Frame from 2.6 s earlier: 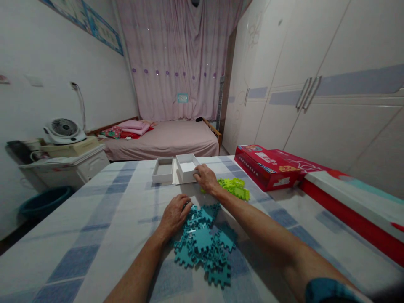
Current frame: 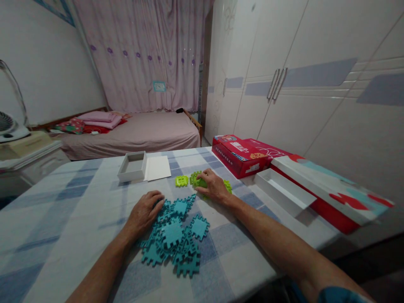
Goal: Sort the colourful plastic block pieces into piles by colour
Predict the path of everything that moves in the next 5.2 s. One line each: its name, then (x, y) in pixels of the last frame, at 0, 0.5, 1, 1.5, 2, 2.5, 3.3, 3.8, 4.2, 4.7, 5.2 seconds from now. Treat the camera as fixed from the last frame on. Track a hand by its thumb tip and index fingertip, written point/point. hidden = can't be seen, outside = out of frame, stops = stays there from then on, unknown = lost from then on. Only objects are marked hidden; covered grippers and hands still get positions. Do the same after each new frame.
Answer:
handful of lime green block pieces: (201, 179) (247, 160) (281, 186) (281, 186) (281, 186) (281, 186) hidden hidden hidden hidden hidden
bunch of lime green block pieces: (221, 189) (221, 189) (221, 189) (215, 189) (213, 185) (253, 164) (278, 184) (279, 186) (277, 185) (275, 185) (283, 191)
right hand: (197, 188)/(197, 179) (241, 163)/(244, 157) (278, 176)/(278, 166) (211, 192)/(214, 175) (209, 190)/(213, 174) (241, 166)/(250, 157) (281, 182)/(276, 182) (287, 181)/(277, 179) (287, 184)/(282, 180) (286, 186)/(278, 182) (230, 184)/(232, 179)

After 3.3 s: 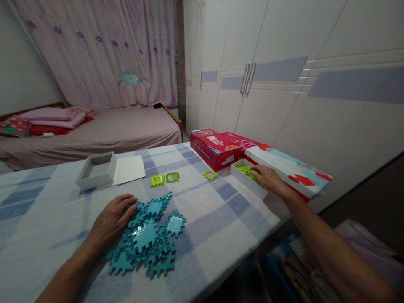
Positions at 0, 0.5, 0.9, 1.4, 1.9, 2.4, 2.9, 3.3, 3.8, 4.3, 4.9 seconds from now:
small stack of lime green block pieces: (164, 178) (164, 178) (164, 178) (164, 178) (164, 178) (164, 178) (164, 178) (160, 177) (159, 179) (251, 168) (248, 173)
right hand: (252, 170)/(248, 171) (256, 169)/(248, 168) (257, 171)/(253, 168) (256, 173)/(250, 170) (207, 177)/(209, 172) (192, 177)/(190, 165) (171, 182)/(168, 172) (161, 179)/(162, 169) (158, 185)/(156, 174) (248, 173)/(246, 162) (247, 165)/(246, 158)

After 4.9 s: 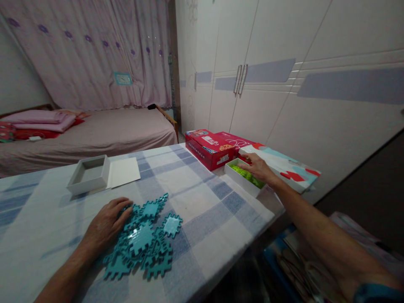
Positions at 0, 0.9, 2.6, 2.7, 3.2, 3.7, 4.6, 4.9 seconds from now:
long white card lid: (128, 171) (128, 171) (170, 161) (199, 162) (246, 168) (247, 172) stops
left hand: (133, 209)/(134, 206) (132, 208)/(136, 205) (133, 208)/(136, 205) (133, 208)/(136, 205) (133, 209)/(136, 205) (134, 209)/(135, 205) (86, 193)/(87, 182) (85, 189)/(89, 184)
right hand: (241, 164)/(241, 158) (197, 181)/(194, 177) (180, 182)/(185, 165) (207, 182)/(211, 165) (257, 184)/(258, 174) (258, 187)/(258, 179) (202, 195)/(200, 196) (202, 194)/(199, 197)

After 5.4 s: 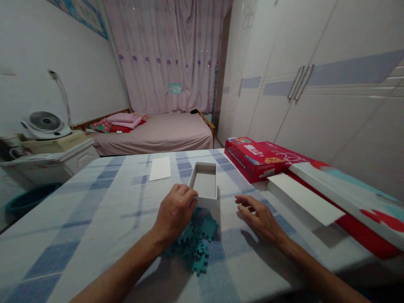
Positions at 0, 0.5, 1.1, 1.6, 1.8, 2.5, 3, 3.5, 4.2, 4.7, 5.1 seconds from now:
small white box with grey interior: (204, 183) (232, 204) (190, 191) (226, 188) (224, 190) stops
handful of teal block pieces: hidden hidden hidden (184, 228) (184, 228) (187, 213) (207, 186) (229, 189) (230, 194) (230, 194) hidden
handful of teal block pieces: hidden hidden hidden hidden hidden hidden (201, 231) (201, 231) (195, 232) (200, 222) (224, 178)
left hand: (194, 198)/(196, 199) (223, 231)/(229, 223) (180, 188)/(182, 181) (179, 199)/(182, 195) (177, 195)/(181, 192) (173, 195)/(182, 193) (173, 196)/(182, 194) (173, 195)/(182, 196) stops
right hand: (240, 205)/(234, 199) (248, 216)/(239, 200) (213, 196)/(203, 182) (241, 187)/(235, 178) (210, 213)/(207, 186) (187, 219)/(181, 203) (202, 189)/(202, 177) (225, 180)/(223, 171) (188, 250)/(191, 209) (198, 226)/(189, 215) (218, 177)/(216, 166)

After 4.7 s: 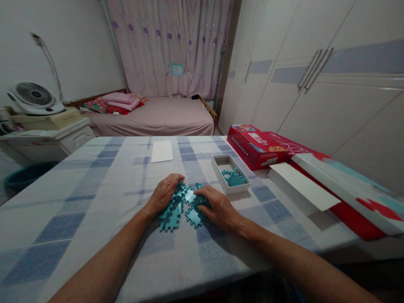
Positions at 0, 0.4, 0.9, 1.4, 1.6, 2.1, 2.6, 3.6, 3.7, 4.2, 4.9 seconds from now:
handful of teal block pieces: (203, 203) (229, 162) (232, 174) (232, 171) (232, 175) (225, 166) (230, 174) hidden hidden hidden hidden
teal square block piece: hidden hidden (210, 191) (210, 191) (210, 191) (210, 191) (209, 191) (229, 170) hidden hidden hidden
right hand: (201, 206)/(193, 195) (223, 161)/(221, 151) (235, 174)/(228, 166) (235, 165)/(233, 163) (231, 165)/(229, 160) (225, 159)/(223, 156) (208, 193)/(204, 185) (205, 188)/(203, 177) (195, 199)/(196, 185) (204, 195)/(200, 185) (197, 223)/(186, 205)

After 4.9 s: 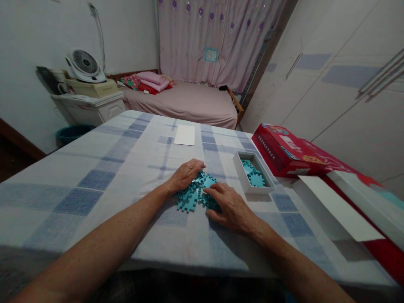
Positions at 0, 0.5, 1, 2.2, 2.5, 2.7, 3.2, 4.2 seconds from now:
few teal block pieces: (211, 201) (244, 170) (251, 164) hidden hidden hidden hidden hidden
small bunch of teal block pieces: hidden (206, 183) (206, 183) (206, 183) (209, 183) (211, 189) (200, 178) (257, 174)
left hand: (202, 163)/(207, 170) (202, 164)/(207, 171) (201, 163)/(207, 170) (201, 162)/(206, 167) (199, 155)/(205, 160) (196, 152)/(203, 158) (193, 150)/(200, 155) (195, 151)/(201, 158)
right hand: (210, 211)/(202, 191) (242, 175)/(236, 164) (246, 159)/(246, 154) (233, 166)/(228, 160) (209, 189)/(208, 175) (217, 183)/(213, 177) (199, 181)/(195, 170) (260, 169)/(258, 163)

